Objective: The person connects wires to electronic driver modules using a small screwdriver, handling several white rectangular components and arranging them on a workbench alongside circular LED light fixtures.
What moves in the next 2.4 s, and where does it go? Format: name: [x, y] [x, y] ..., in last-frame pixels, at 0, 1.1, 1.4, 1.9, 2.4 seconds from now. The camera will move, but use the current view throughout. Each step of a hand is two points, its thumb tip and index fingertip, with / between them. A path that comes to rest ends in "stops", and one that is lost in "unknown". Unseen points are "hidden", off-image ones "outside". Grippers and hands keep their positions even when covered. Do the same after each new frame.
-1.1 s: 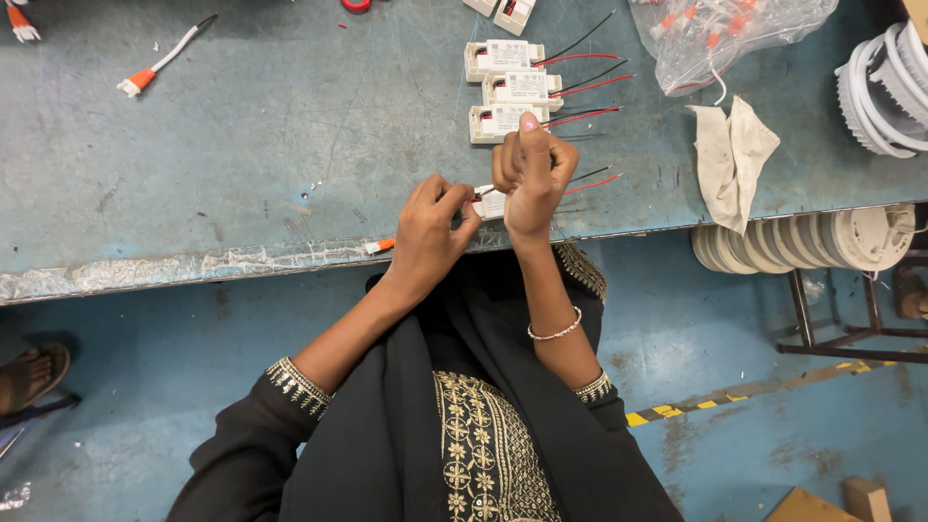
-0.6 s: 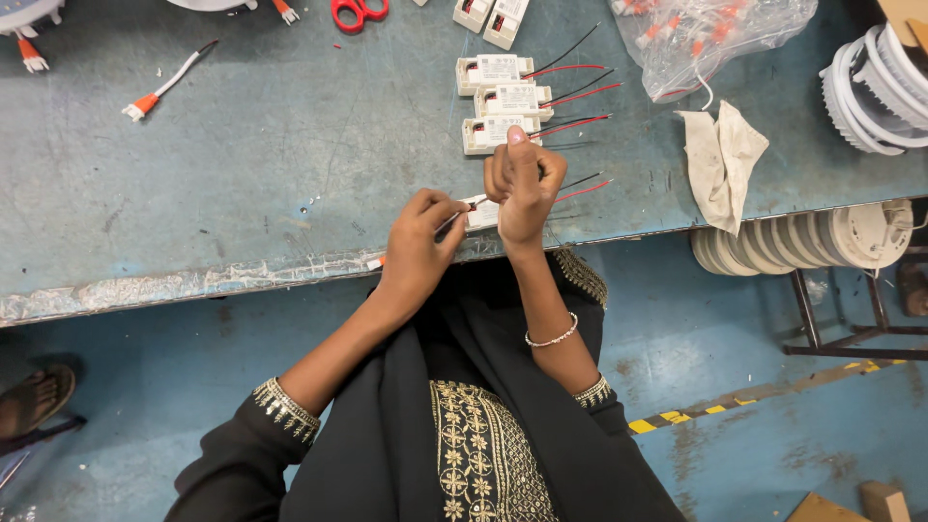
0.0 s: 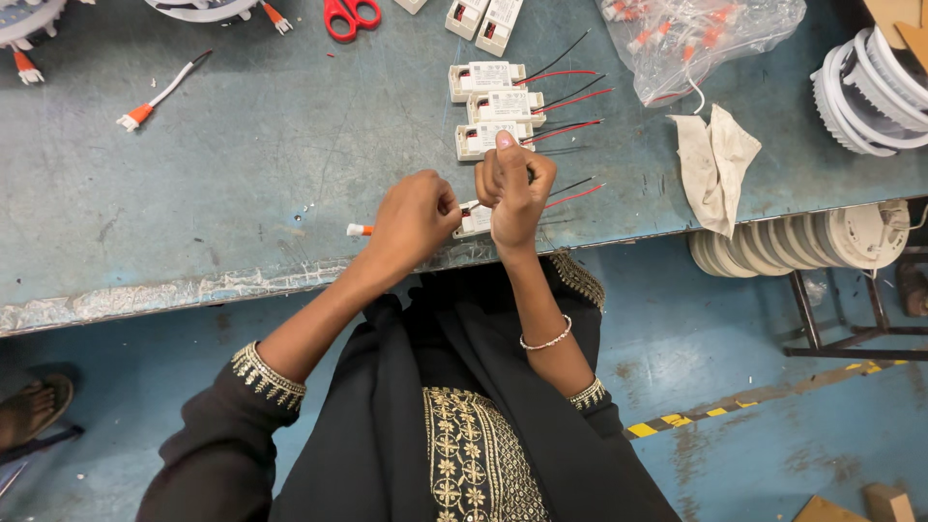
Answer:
white driver module with red and black wires: [476, 220] [500, 231] [525, 208] outside outside
white cable with orange connector: [367, 229] [389, 238] [426, 189] outside outside
small green-handled screwdriver: [474, 203] [533, 245] [568, 226] outside hidden
left hand: [452, 210]/[445, 211] [462, 219]/[461, 211] [387, 213]/[375, 191] [377, 216]/[376, 201] [382, 221]/[386, 213]
right hand: [509, 139]/[510, 192] [510, 252]/[513, 213] [522, 234]/[534, 190] outside [782, 18]/[789, 24]

